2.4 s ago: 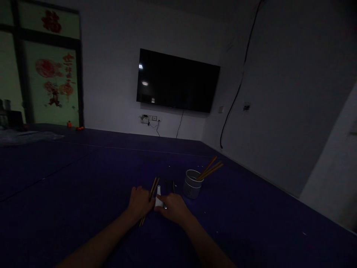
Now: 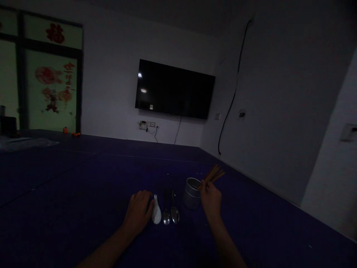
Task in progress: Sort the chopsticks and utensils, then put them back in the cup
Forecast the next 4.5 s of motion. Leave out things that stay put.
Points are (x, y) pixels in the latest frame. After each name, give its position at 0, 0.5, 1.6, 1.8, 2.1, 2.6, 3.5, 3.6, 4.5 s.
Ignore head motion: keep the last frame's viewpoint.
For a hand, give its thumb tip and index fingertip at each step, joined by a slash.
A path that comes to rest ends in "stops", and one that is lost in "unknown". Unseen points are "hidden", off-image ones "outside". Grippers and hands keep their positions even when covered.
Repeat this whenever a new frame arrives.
white ceramic soup spoon: (157, 212) (157, 212) (157, 212) (156, 210) (156, 209) (157, 208) (190, 187) (201, 183) (202, 185)
left hand: (152, 200)/(154, 199) (152, 201)/(154, 201) (158, 209)/(151, 213) (159, 213)/(152, 215) (159, 215)/(153, 217) (158, 216)/(153, 216) (162, 213)/(159, 219) (163, 215)/(158, 222) (160, 219)/(156, 227)
right hand: (203, 181)/(200, 186) (202, 182)/(214, 176) (164, 205)/(161, 210) (164, 207)/(162, 214) (164, 210)/(162, 218) (161, 210)/(161, 217) (190, 189)/(186, 186) (203, 183)/(199, 182) (199, 183)/(195, 188)

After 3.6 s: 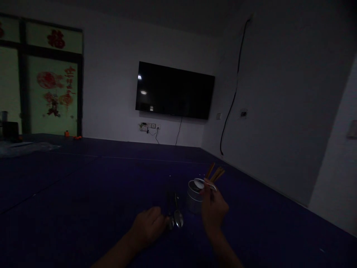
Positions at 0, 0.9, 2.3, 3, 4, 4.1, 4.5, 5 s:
white ceramic soup spoon: (204, 185) (206, 187) (206, 190) hidden (206, 192) stops
small metal spoon: (170, 216) (170, 216) (170, 216) (170, 216) (170, 216) (170, 216) (168, 201) (165, 203)
left hand: (166, 219)/(161, 227) (163, 223)/(159, 231) (163, 223)/(157, 232) (162, 224)/(157, 231) (156, 221)/(147, 236) (155, 220)/(147, 236) (160, 220)/(154, 236) (161, 210)/(162, 218)
right hand: (206, 186)/(202, 184) (202, 185)/(198, 190) (203, 188)/(204, 188) (204, 183)/(206, 183) (162, 220)/(168, 222) (164, 220)/(168, 223) (167, 217)/(168, 222) (169, 215)/(169, 220)

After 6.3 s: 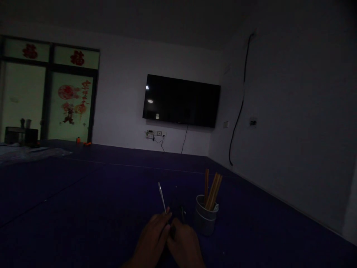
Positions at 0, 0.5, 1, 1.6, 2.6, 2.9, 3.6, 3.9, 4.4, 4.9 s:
small metal spoon: (164, 204) (167, 217) (195, 216) (217, 197) (211, 200) (211, 200) (209, 204) hidden hidden hidden
left hand: (169, 229)/(174, 215) (172, 240)/(177, 216) (174, 247)/(179, 221) (172, 244)/(177, 225) (171, 243)/(176, 227) (171, 243)/(175, 227) (172, 244)/(176, 230) (172, 244)/(176, 229) (170, 238)/(175, 229) (171, 238)/(175, 233)
right hand: (171, 231)/(168, 229) (176, 219)/(172, 224) (185, 212)/(179, 208) (210, 198)/(204, 201) (203, 205)/(202, 213) (203, 205)/(202, 214) (202, 203)/(201, 209) (208, 198)/(215, 193) (181, 226)/(183, 231) (183, 227)/(185, 230)

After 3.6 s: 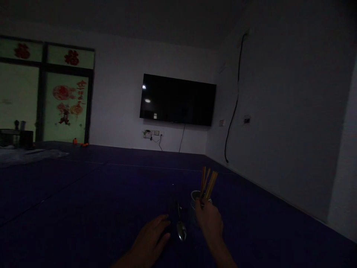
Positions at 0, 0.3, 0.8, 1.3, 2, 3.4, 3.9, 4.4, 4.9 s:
large metal spoon: (180, 223) (180, 223) (180, 223) (179, 213) (170, 204) (210, 216) (214, 197) stops
left hand: (168, 238)/(172, 225) (168, 238)/(172, 224) (167, 232)/(171, 224) (167, 232)/(171, 228) (164, 229)/(167, 214) (160, 223)/(159, 201) (160, 226)/(161, 204) (160, 228)/(162, 206) (161, 228)/(162, 207)
right hand: (197, 199)/(197, 205) (203, 194)/(209, 188) (177, 221)/(179, 226) (179, 222)/(181, 226) (172, 220)/(170, 223) (209, 212)/(203, 206) (218, 193)/(212, 196) (211, 194)/(212, 194) (212, 191)/(209, 200)

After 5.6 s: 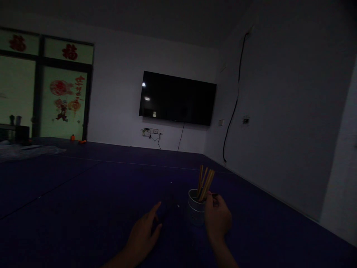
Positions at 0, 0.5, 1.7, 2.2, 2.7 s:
left hand: (158, 226)/(160, 204) (159, 226)/(161, 205) (159, 227)/(161, 206) (163, 227)/(164, 206) (162, 237)/(172, 226)
right hand: (209, 193)/(207, 198) (208, 195)/(206, 200) (206, 191)/(206, 193) (193, 204)/(186, 201) (153, 231)/(152, 241)

